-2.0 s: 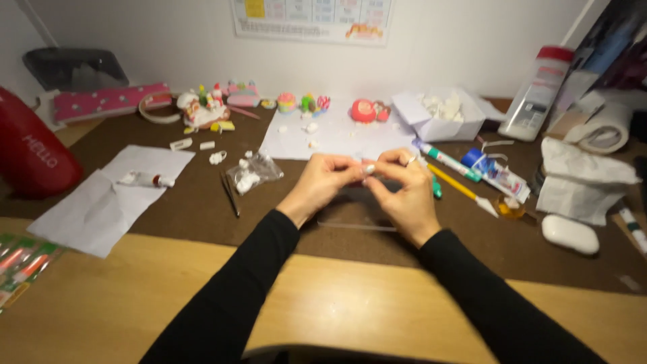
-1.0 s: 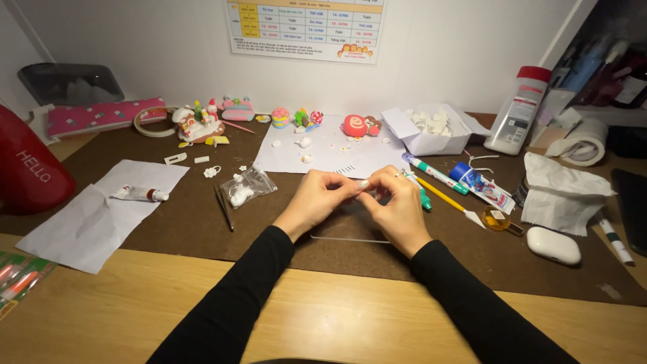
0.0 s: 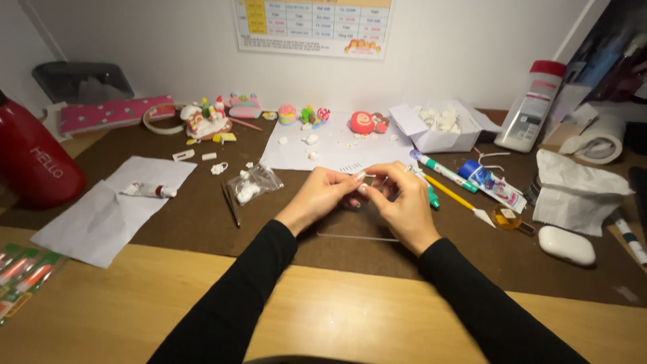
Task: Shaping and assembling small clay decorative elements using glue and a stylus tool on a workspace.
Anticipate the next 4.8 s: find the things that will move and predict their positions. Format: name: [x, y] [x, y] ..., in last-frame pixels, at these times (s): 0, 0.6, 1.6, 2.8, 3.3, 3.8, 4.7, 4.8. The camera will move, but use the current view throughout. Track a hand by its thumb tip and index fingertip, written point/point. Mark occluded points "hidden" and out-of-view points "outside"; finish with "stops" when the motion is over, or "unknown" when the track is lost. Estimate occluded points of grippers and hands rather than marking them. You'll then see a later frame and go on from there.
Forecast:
left hand: [364, 176]/[368, 188] [363, 180]/[361, 187] [369, 180]/[368, 189] [363, 182]/[366, 190] [356, 182]/[359, 190] [368, 189]/[367, 192] [372, 182]/[368, 195] [373, 187]/[370, 192]
right hand: [364, 188]/[368, 176] [358, 193]/[358, 180] [365, 190]/[361, 171] [365, 192]/[362, 175] [370, 191]/[369, 189] [367, 194]/[370, 183] [371, 190]/[374, 188] [373, 188]/[375, 187]

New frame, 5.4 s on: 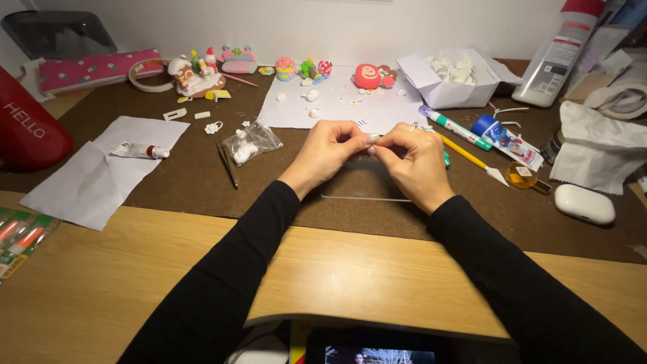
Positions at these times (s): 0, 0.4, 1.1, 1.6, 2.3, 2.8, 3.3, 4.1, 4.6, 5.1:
left hand: [374, 139]/[373, 147] [367, 132]/[368, 144] [368, 126]/[373, 143] [370, 126]/[370, 142] [373, 135]/[372, 141] [380, 134]/[375, 148] [375, 127]/[376, 141] [372, 129]/[368, 141] [376, 126]/[377, 143] [373, 130]/[376, 141]
right hand: [372, 147]/[373, 147] [375, 143]/[379, 141] [372, 137]/[368, 131] [369, 142]/[366, 127] [360, 154]/[361, 123] [368, 148]/[366, 135] [368, 146]/[366, 133] [367, 146]/[364, 130] [372, 141]/[367, 132] [373, 142]/[364, 130]

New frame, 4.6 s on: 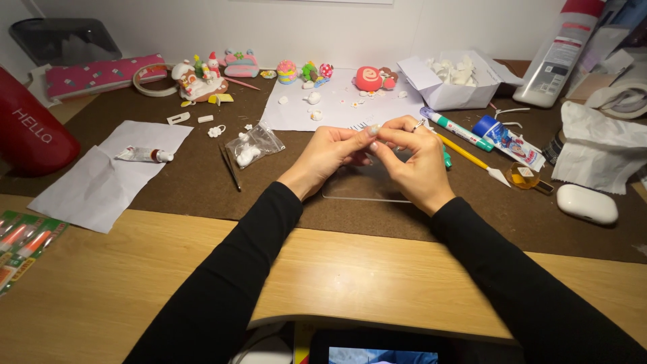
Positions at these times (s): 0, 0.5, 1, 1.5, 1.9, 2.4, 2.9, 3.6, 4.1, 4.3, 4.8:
left hand: [378, 128]/[379, 145] [374, 132]/[377, 143] [374, 132]/[376, 142] [372, 131]/[375, 142] [372, 132]/[374, 141] [372, 131]/[374, 140] [373, 135]/[374, 140] [353, 127]/[355, 129] [355, 139]/[357, 136] stops
right hand: [374, 143]/[369, 134] [374, 144]/[366, 132] [375, 143]/[367, 128] [376, 142]/[369, 133] [376, 142]/[369, 132] [376, 142]/[369, 132] [375, 143]/[368, 129] [382, 166]/[371, 161] [372, 175]/[368, 162] [365, 179]/[359, 168] [370, 171]/[371, 163]

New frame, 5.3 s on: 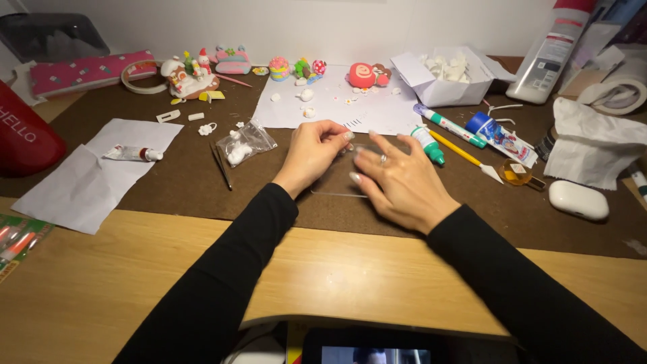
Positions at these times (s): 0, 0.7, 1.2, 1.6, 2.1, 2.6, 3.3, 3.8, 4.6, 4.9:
right hand: [358, 175]/[357, 165] [361, 171]/[363, 164] [361, 171]/[364, 165] [369, 171]/[368, 167] [367, 176]/[360, 162] [365, 174]/[362, 170] [363, 178]/[357, 167] [371, 179]/[361, 170] [383, 190]/[359, 175] [380, 187]/[360, 175]

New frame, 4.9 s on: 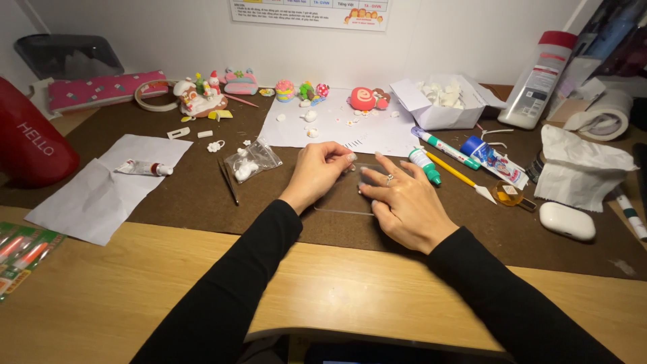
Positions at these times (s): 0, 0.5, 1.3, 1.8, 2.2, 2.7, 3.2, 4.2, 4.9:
small green glue bottle with white label: [425, 165] [425, 165] [425, 165] [425, 165] [425, 165] [425, 165] [425, 165] [425, 165] [404, 158]
right hand: [379, 205]/[360, 193] [378, 206]/[360, 181] [374, 206]/[362, 187] [361, 209]/[350, 190] [356, 208]/[354, 187] [384, 207]/[373, 176] [370, 205]/[368, 183] [390, 188]/[378, 169] [409, 170]/[405, 148]

